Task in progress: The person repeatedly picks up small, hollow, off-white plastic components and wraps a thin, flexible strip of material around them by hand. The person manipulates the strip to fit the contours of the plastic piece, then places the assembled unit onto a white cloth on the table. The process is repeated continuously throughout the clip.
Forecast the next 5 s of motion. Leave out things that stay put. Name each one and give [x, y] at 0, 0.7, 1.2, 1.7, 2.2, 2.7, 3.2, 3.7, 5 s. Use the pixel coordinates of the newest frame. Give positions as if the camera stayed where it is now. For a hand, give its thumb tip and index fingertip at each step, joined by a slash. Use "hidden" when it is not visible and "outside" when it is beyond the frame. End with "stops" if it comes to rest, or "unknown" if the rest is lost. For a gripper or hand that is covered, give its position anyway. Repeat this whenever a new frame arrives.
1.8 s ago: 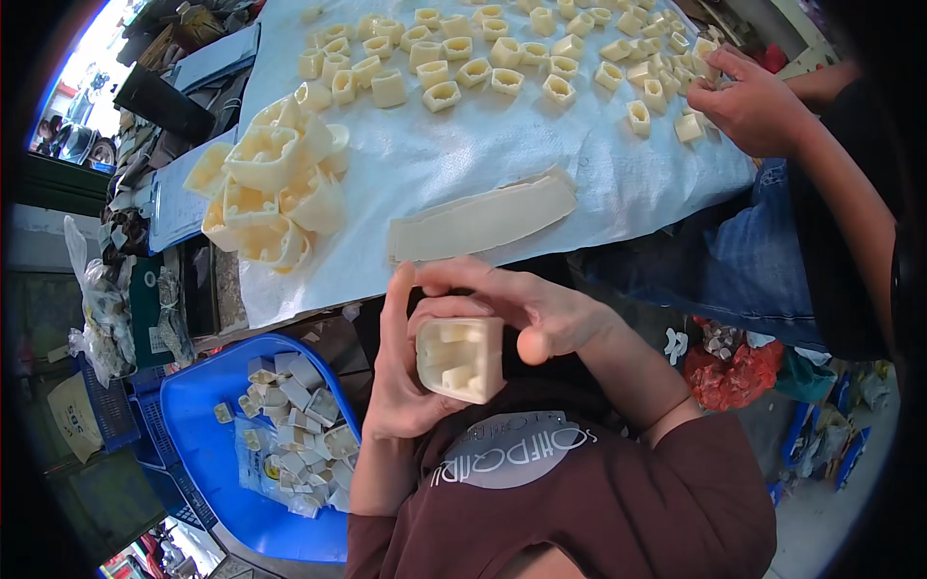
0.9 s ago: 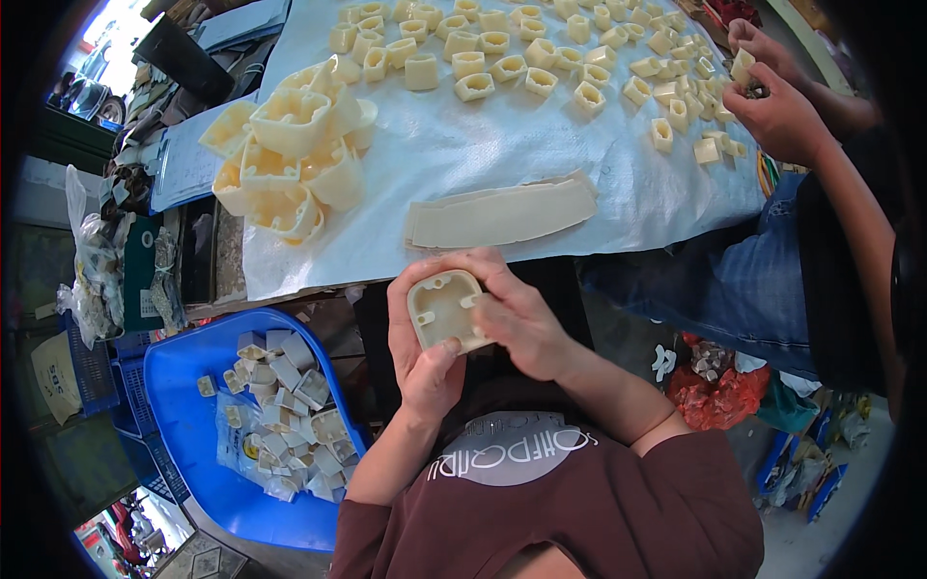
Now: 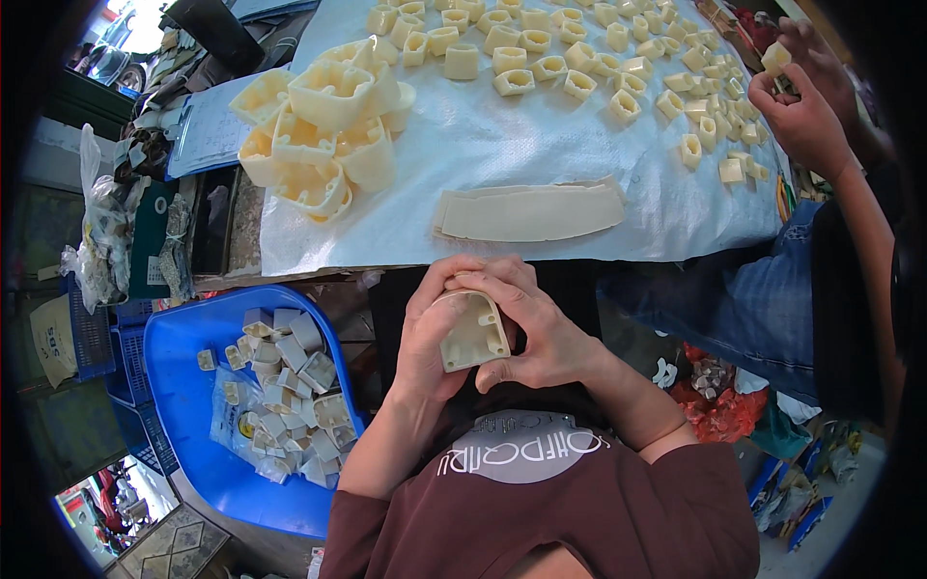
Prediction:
strip-wrapped hollow plastic component: [472, 330] [476, 325] [470, 308] [486, 271] [472, 293] [474, 310] [493, 334] [486, 319] hidden
thin flexible beige strip: [530, 211] [530, 211] [530, 211] [530, 211] [530, 211] [530, 211] [530, 211] [530, 211] [503, 214]
left hand: [451, 293]/[472, 260] [445, 279]/[451, 232] [431, 287]/[450, 241] [444, 323]/[416, 245] [447, 312]/[459, 252] [475, 330]/[469, 260] [503, 332]/[507, 281] [474, 297]/[486, 274] [414, 291]/[416, 259]
right hand: [477, 398]/[459, 281] [481, 305]/[454, 273] [498, 303]/[473, 263] [468, 327]/[484, 228] [496, 315]/[478, 247] [517, 305]/[491, 262] [496, 302]/[477, 302] [495, 317]/[477, 255] [523, 223]/[520, 214]

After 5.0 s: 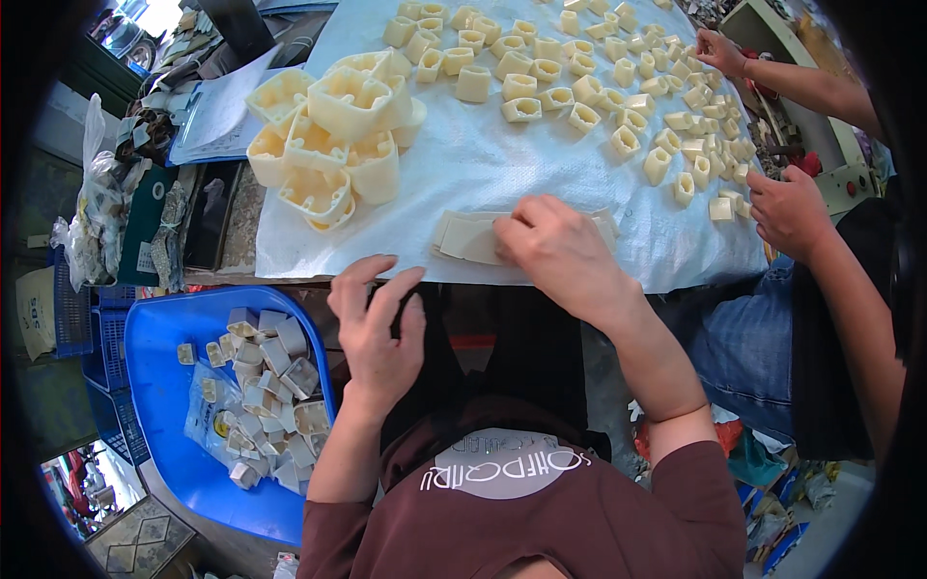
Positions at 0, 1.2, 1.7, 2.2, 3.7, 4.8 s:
hollow off-white plastic component: [350, 103] [350, 103] [350, 103] [350, 103] [352, 102] [482, 306]
thin flexible beige strip: [500, 237] [516, 229] [691, 216] [692, 261] [591, 321] [549, 331]
left hand: [408, 305]/[415, 275] [465, 286]/[490, 262] [482, 278]/[491, 256] [475, 276]/[508, 235] [352, 136]/[333, 80] [443, 322]/[448, 281]
right hand: [519, 248]/[517, 239] [534, 225]/[533, 222] [733, 186]/[716, 168] [727, 259]/[721, 230] [625, 311]/[621, 290] [571, 341]/[545, 319]

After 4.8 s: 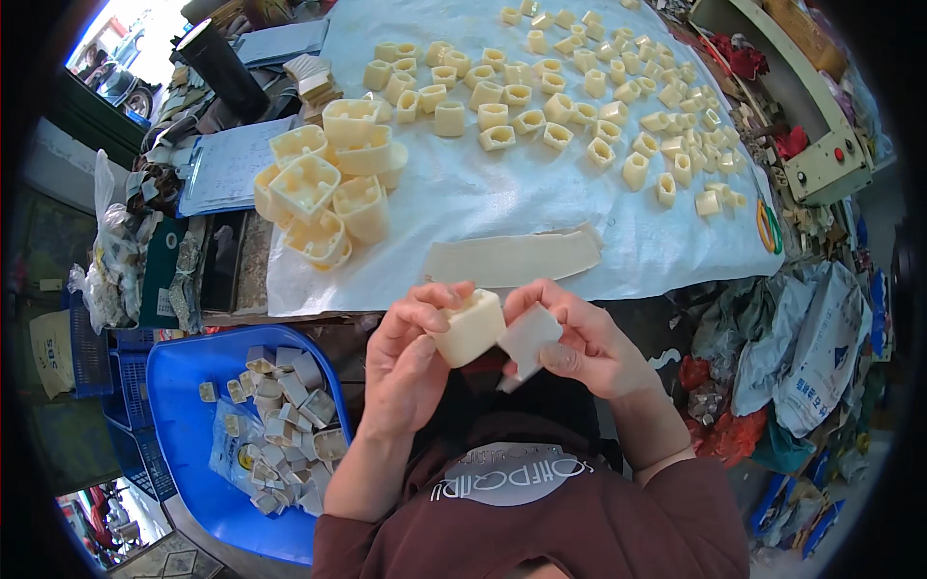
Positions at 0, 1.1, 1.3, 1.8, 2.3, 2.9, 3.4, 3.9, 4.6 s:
hollow off-white plastic component: [468, 327] [465, 366] [468, 369] [472, 368] [465, 367] [465, 366] [466, 387] [482, 385] [477, 346]
thin flexible beige strip: [527, 345] [507, 385] [509, 385] [512, 376] [519, 347] [513, 338] [520, 353] [524, 344] [517, 337]
left hand: [433, 344]/[437, 307] [469, 395]/[477, 354] [469, 395]/[479, 355] [472, 394]/[483, 353] [494, 388]/[480, 359] [490, 409]/[480, 373] [481, 441]/[472, 406] [490, 439]/[480, 403] [508, 390]/[480, 359]
right hand: [551, 351]/[528, 334] [500, 389]/[518, 374] [500, 387]/[516, 375] [499, 383]/[516, 372] [508, 383]/[526, 320] [514, 418]/[477, 321] [532, 349]/[513, 336] [525, 351]/[503, 332] [522, 330]/[508, 315]

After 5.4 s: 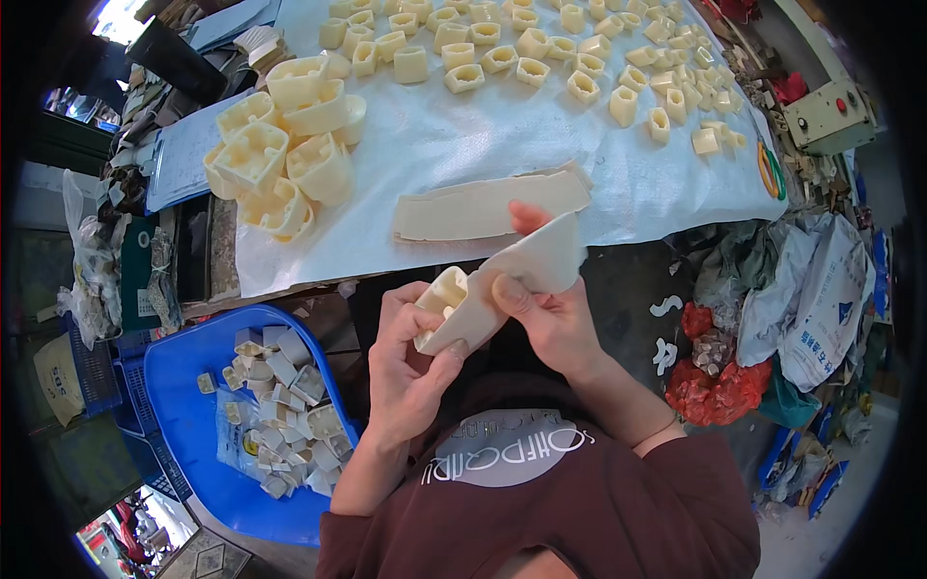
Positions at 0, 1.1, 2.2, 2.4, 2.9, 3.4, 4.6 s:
hollow off-white plastic component: [448, 307] [455, 315] [432, 301] [429, 300] [438, 296] [427, 289] [371, 271]
thin flexible beige strip: [504, 285] [493, 298] [512, 360] [486, 388] [500, 378] [455, 410] [439, 371]
left hand: [466, 348]/[454, 328] [465, 352]/[451, 343] [444, 339]/[424, 315] [442, 337]/[422, 312] [446, 343]/[432, 310] [441, 332]/[425, 301] [396, 309]/[367, 278]
right hand: [506, 285]/[495, 252] [501, 280]/[484, 278] [477, 372]/[486, 369] [470, 394]/[478, 396] [479, 390]/[492, 383] [468, 446]/[475, 431] [484, 383]/[472, 389]

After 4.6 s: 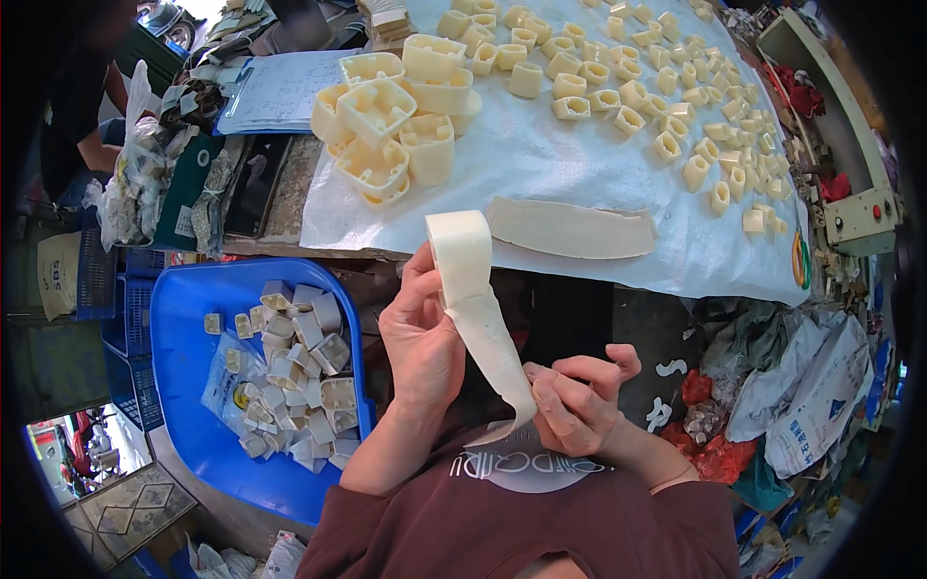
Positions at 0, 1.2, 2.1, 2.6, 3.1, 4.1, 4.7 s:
hollow off-white plastic component: [459, 256] [491, 274] [497, 285] [492, 279] [489, 276] [475, 274] [482, 277]
thin flexible beige strip: [501, 365] [501, 330] [508, 331] [508, 332] [513, 331] [496, 326] [499, 328]
left hand: [472, 298]/[453, 261] [508, 322]/[486, 292] [524, 331]/[498, 310] [522, 327]/[493, 300] [516, 325]/[489, 298] [499, 316]/[477, 296] [507, 317]/[485, 300]
right hand: [535, 387]/[534, 387] [520, 352]/[533, 333] [530, 350]/[538, 342] [527, 345]/[535, 339] [535, 350]/[538, 345] [511, 350]/[521, 329] [515, 347]/[524, 335]

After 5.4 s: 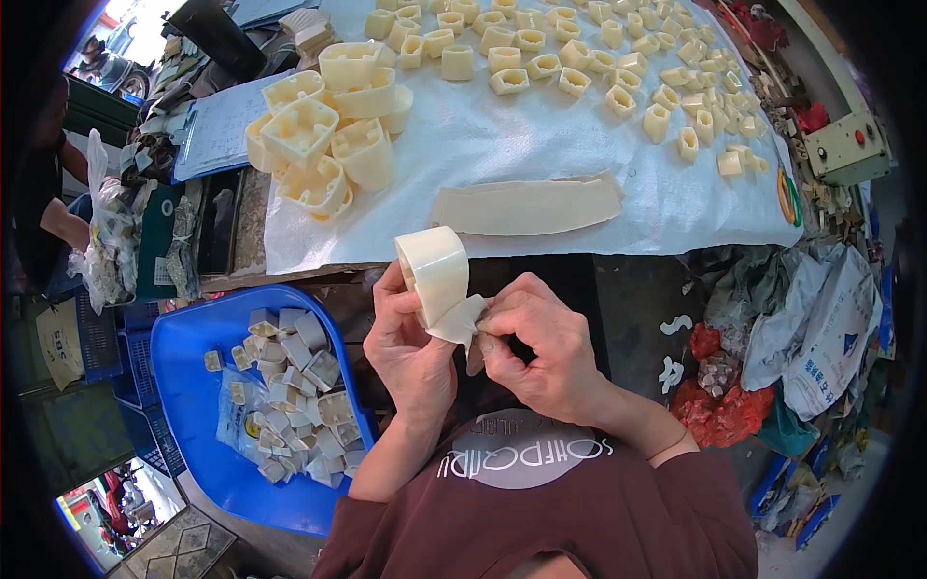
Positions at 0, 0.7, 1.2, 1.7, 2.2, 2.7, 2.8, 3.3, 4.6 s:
hollow off-white plastic component: [433, 272] [398, 268] [420, 272] [422, 275] [361, 269] [397, 270] [415, 271] [426, 272] [410, 283]
thin flexible beige strip: [463, 323] [451, 326] [447, 325] [457, 326] [435, 314] [438, 334] [448, 335] [489, 372] [662, 473]
left hand: [469, 312]/[440, 299] [428, 305]/[407, 288] [453, 313]/[426, 294] [464, 316]/[430, 299] [401, 300]/[379, 288] [423, 309]/[404, 287] [438, 313]/[418, 289] [458, 317]/[434, 293] [447, 309]/[425, 287]
right hand: [489, 341]/[489, 333] [501, 343]/[513, 317] [468, 341]/[471, 321] [481, 344]/[479, 332] [495, 344]/[496, 333] [503, 308]/[492, 294] [495, 314]/[465, 313] [492, 386]/[502, 366] [639, 429]/[609, 440]

